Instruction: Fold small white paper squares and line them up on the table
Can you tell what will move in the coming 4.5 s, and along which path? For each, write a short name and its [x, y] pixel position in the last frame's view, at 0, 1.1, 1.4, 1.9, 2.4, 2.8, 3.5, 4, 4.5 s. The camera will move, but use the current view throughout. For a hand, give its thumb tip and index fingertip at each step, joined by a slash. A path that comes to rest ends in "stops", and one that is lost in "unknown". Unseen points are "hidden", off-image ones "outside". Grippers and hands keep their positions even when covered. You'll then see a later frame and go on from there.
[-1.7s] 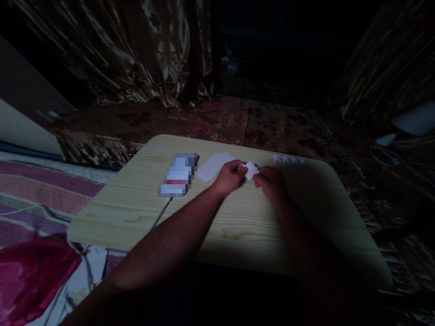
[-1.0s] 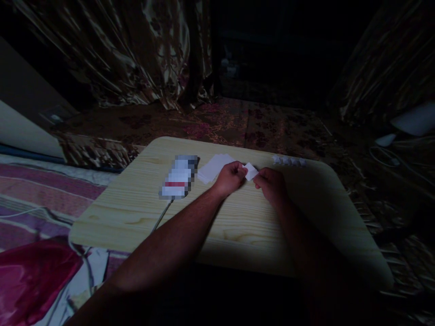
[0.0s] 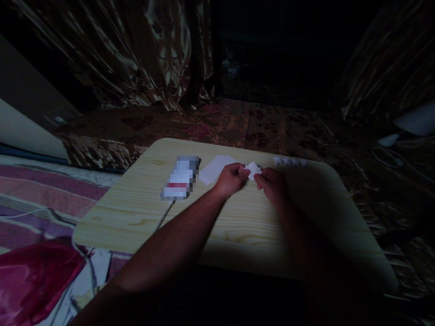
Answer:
small folded white paper: [253, 170] [256, 167] [256, 170] [253, 171] [252, 174] [252, 175] [252, 175] [252, 176] [251, 179]
left hand: [253, 170]/[246, 176] [256, 178]/[254, 173] [253, 175]/[252, 173] [255, 175]/[254, 168] [253, 173]/[251, 170] [252, 173]/[251, 171] stops
right hand: [255, 175]/[258, 181] [253, 174]/[255, 170] [258, 172]/[258, 172] [256, 174]/[257, 167] [255, 174]/[255, 171] [255, 174]/[254, 171] [256, 174]/[258, 173] [256, 174]/[258, 175] [255, 176]/[254, 177]

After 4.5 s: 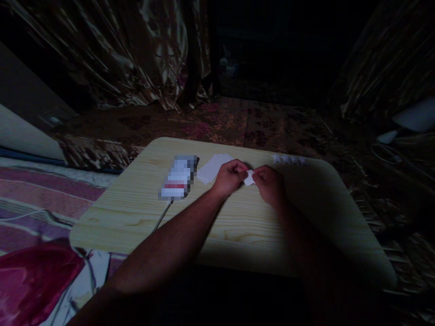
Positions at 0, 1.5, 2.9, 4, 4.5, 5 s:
right hand: [253, 174]/[252, 175] [256, 172]/[256, 166] stops

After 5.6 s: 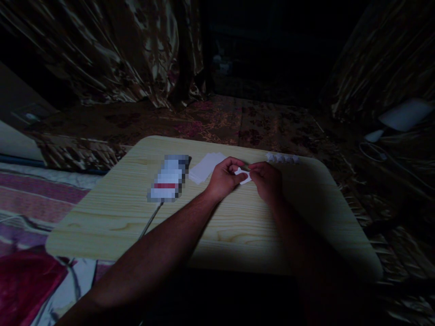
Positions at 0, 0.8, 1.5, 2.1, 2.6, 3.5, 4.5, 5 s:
left hand: [250, 179]/[243, 166] [249, 178]/[243, 167] [248, 179]/[243, 166] [249, 180]/[244, 167] [252, 180]/[243, 173] [253, 179]/[244, 176] stops

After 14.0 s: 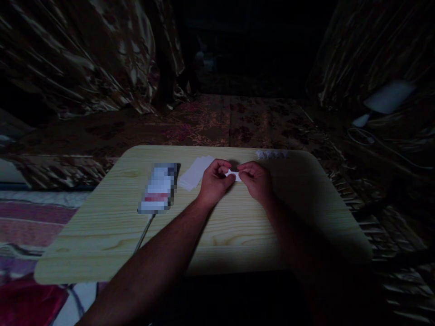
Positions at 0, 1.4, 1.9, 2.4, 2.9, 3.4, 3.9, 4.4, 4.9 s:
small folded white paper: [235, 175] [236, 178] [236, 178] [236, 178] [236, 179] [237, 179] [236, 184] [235, 206] [239, 225]
left hand: [237, 176]/[230, 167] [242, 179]/[233, 168] [242, 180]/[234, 169] [242, 181]/[234, 169] [243, 182]/[235, 169] [241, 181]/[236, 171] [241, 185]/[235, 174] [247, 212]/[236, 196] [240, 231]/[230, 209]
right hand: [239, 173]/[239, 170] [239, 175]/[241, 171] [239, 176]/[240, 171] [239, 176]/[240, 171] [238, 175]/[239, 171] [238, 174]/[239, 171] [237, 177]/[237, 175] [241, 201]/[242, 198] [246, 225]/[249, 208]

